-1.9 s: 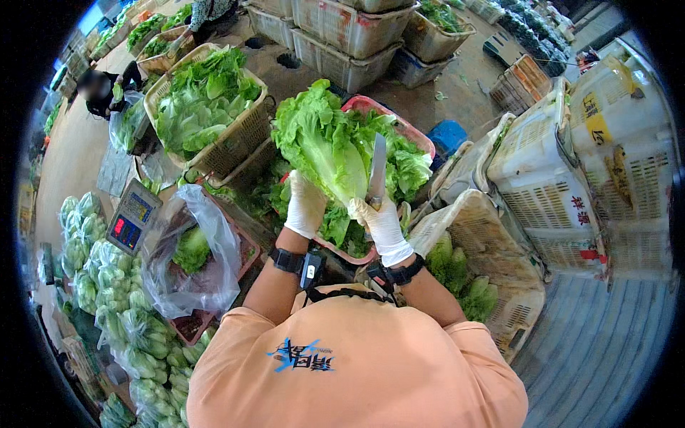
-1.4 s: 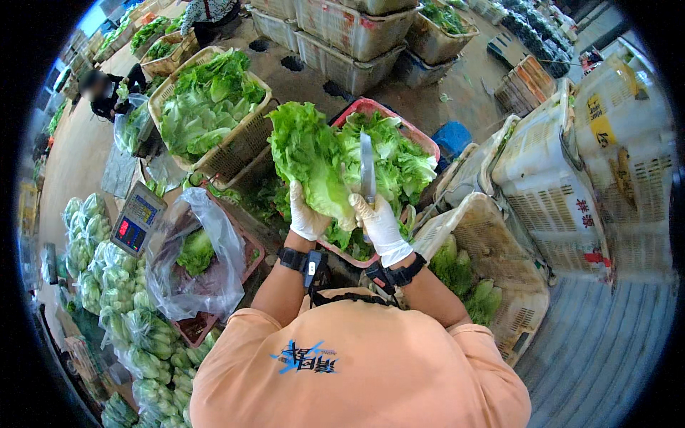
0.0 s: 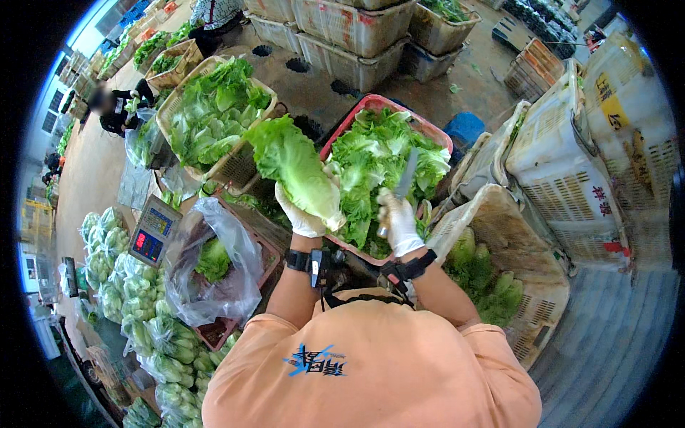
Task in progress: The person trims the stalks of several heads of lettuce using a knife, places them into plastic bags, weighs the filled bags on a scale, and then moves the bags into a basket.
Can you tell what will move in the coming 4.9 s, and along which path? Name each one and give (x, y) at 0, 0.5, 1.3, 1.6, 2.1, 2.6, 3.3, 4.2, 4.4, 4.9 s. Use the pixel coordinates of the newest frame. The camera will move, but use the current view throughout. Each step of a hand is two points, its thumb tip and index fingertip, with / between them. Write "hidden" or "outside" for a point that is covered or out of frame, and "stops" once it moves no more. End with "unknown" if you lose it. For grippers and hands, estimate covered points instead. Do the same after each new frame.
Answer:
knife with wooden handle: (404, 182) (390, 186) (368, 187) (369, 181) (384, 168) (401, 168) (415, 198) (355, 211) (365, 162) (420, 229)
head of green lettuce: (296, 171) (318, 178) (300, 185) (301, 186) (339, 178) (359, 240) (356, 238) (380, 282) (374, 287) (383, 268)
left hand: (279, 180)/(312, 156) (296, 183)/(317, 167) (279, 204)/(314, 171) (283, 201)/(322, 171) (307, 192)/(343, 194) (372, 224)/(379, 207) (365, 226)/(356, 201) (358, 246)/(373, 229) (342, 247)/(367, 233) (332, 224)/(363, 209)
right hand: (384, 190)/(382, 192) (361, 202)/(367, 200) (350, 216)/(355, 207) (343, 222)/(352, 204) (368, 201)/(377, 184) (393, 199)/(395, 189) (429, 209)/(431, 209) (389, 236)/(386, 218) (390, 191)/(390, 176) (412, 273)/(403, 254)

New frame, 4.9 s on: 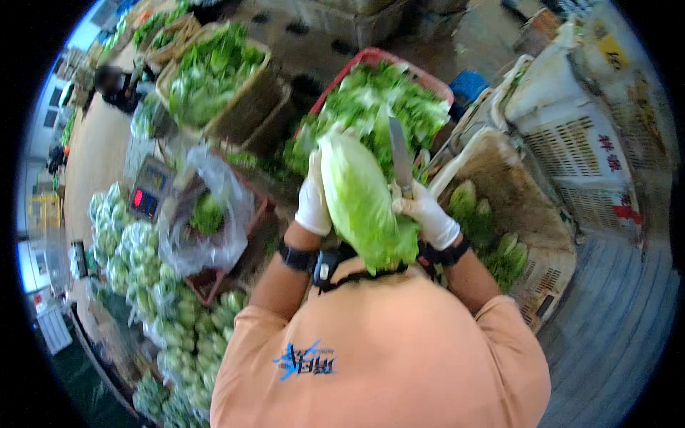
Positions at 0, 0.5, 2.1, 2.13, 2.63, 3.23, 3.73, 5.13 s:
knife with wooden handle: (400, 158) (478, 155) (377, 196) (376, 194) (369, 186) (397, 124) (346, 154) (337, 179)
head of green lettuce: (362, 201) (368, 211) (369, 211) (370, 210) (368, 210) (356, 208) (351, 206) (348, 205)
left hand: (306, 152)/(341, 139) (330, 185)/(376, 168) (378, 220)/(341, 170) (379, 220)/(342, 170) (383, 219)/(343, 172) (367, 218)/(324, 167) (366, 222)/(328, 163) (353, 201)/(323, 165)
right hand: (390, 204)/(385, 188) (452, 186)/(440, 186) (407, 185)/(400, 188) (405, 185)/(399, 190) (382, 200)/(395, 190) (395, 150)/(407, 142) (372, 160)/(383, 163) (351, 184)/(363, 188)

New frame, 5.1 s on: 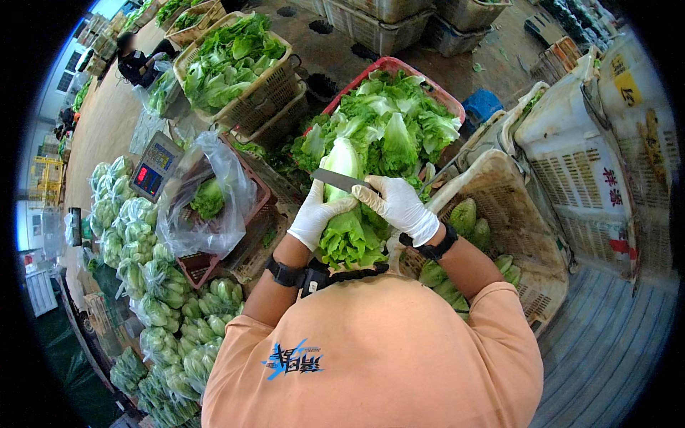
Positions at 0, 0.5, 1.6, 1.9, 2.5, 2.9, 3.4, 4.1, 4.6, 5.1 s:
knife with wooden handle: (342, 182) (437, 134) (434, 230) (405, 225) (238, 152) (261, 157) (496, 226) (464, 207) (461, 199) (512, 223)
head of green lettuce: (349, 209) (314, 180) (293, 169) (228, 203) (200, 191) (227, 194) (220, 202) stops
head of green lettuce: (462, 217) (462, 217) (462, 217) (462, 217) (462, 217) (462, 217) (462, 217) (449, 233) (447, 226) (474, 228)
left hand: (355, 206)/(330, 166) (292, 181)/(314, 161) (266, 175)/(308, 146) (195, 223)/(221, 184) (196, 202)/(186, 177) (244, 209)/(238, 179) (200, 165)/(200, 157) (425, 226)/(431, 190) (424, 225)/(431, 190) (441, 226)/(441, 181)
right hand: (356, 188)/(367, 194) (450, 124)/(429, 143) (444, 221)/(431, 231) (403, 256)/(388, 237) (234, 183)/(243, 174) (254, 190)/(260, 188) (470, 248)/(469, 248) (460, 216)/(466, 210) (461, 212)/(468, 206) (500, 222)/(504, 217)

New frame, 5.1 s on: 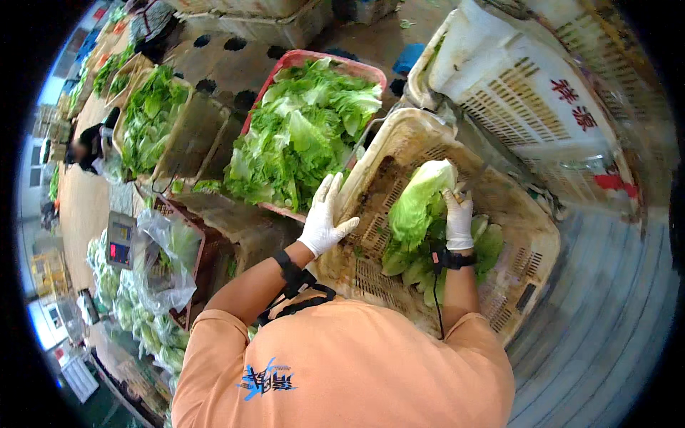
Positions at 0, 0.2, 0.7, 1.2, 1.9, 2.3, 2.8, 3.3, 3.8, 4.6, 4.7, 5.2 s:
knife with wooden handle: (461, 187) (436, 157) (297, 183) (233, 183) (250, 99) (221, 143) (228, 141) (277, 104) (248, 103) (265, 56) (265, 84) (198, 216)
head of green lettuce: (422, 203) (381, 215) (279, 225) (249, 229) (263, 220) (264, 210) (257, 201) (289, 174) (264, 175) (259, 216) (255, 212) (194, 242)
left hand: (359, 222)/(341, 173) (364, 215)/(364, 154) (234, 205)/(266, 188) (205, 220)/(240, 191) (224, 198)/(250, 186) (225, 191)/(249, 178) (218, 185)/(240, 175) (204, 184)/(214, 153) (237, 188)/(257, 177) (223, 219)/(250, 204) (224, 227)/(250, 210) (174, 256)/(183, 228)
right hand: (443, 191)/(450, 183) (401, 190)/(409, 179) (305, 174)/(299, 157) (262, 179)/(254, 169) (253, 132)/(269, 125) (228, 152)/(244, 136) (238, 161)/(235, 145) (270, 150)/(262, 146) (242, 142)/(262, 128) (278, 95)/(287, 93) (271, 116)/(283, 108) (203, 260)/(212, 255)

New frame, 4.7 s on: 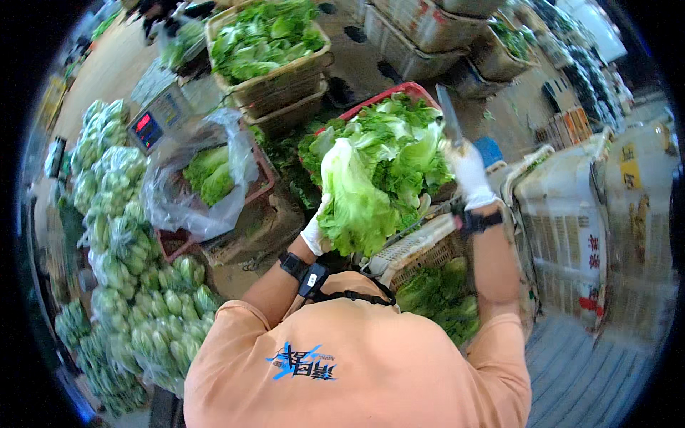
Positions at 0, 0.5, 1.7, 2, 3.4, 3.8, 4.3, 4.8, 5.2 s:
knife with wooden handle: (449, 118) (372, 177) (282, 141) (290, 149) hidden (388, 287) (386, 281) (395, 278) (402, 275)
head of green lettuce: (351, 198) (291, 186) (231, 177) (220, 175) stops
head of green lettuce: hidden hidden hidden hidden (410, 313) (407, 304) (426, 288) (417, 290) (432, 289)
left hand: (326, 193)/(352, 194) (265, 187)/(296, 167) (217, 205)/(205, 179) (200, 178)/(204, 172) (322, 258)/(317, 251) (301, 270)/(296, 263) (295, 280)/(287, 273) (294, 281)/(287, 273) (305, 273)/(297, 265)
right hand: (441, 144)/(444, 142) (338, 217)/(345, 218) (265, 176)/(267, 176) (288, 191)/(296, 186) (418, 272)/(428, 265) (406, 297)/(405, 288) (397, 297)/(393, 286) (377, 301)/(376, 284) (406, 303)/(402, 290)

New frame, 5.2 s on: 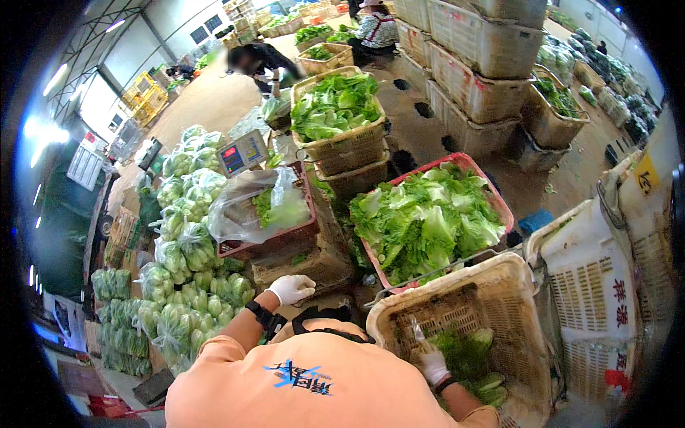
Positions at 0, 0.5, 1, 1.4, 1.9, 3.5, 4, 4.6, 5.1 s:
knife with wooden handle: (420, 335) (447, 300) (496, 219) (379, 194) (378, 189) hidden (433, 187) (447, 185) (396, 202)
head of green lettuce: (447, 355) (458, 358) (413, 274) (362, 230) (370, 224) (415, 224) (379, 198) (368, 204) (365, 191)
left hand: (314, 292)/(312, 286) (427, 359)/(470, 314) (399, 254)/(429, 251) (352, 211)/(382, 206) (365, 206)/(390, 209) (379, 204)/(390, 232) (356, 193)/(369, 197) (336, 195)/(351, 197) (352, 194)/(366, 199)
right hand: (416, 363)/(416, 350) (478, 376)/(495, 356) (476, 272)/(487, 249) (394, 219)/(400, 204) (395, 206)/(404, 202) (448, 218)/(458, 213) (405, 214)/(422, 203) (419, 201)/(425, 201) (397, 197)/(395, 191)

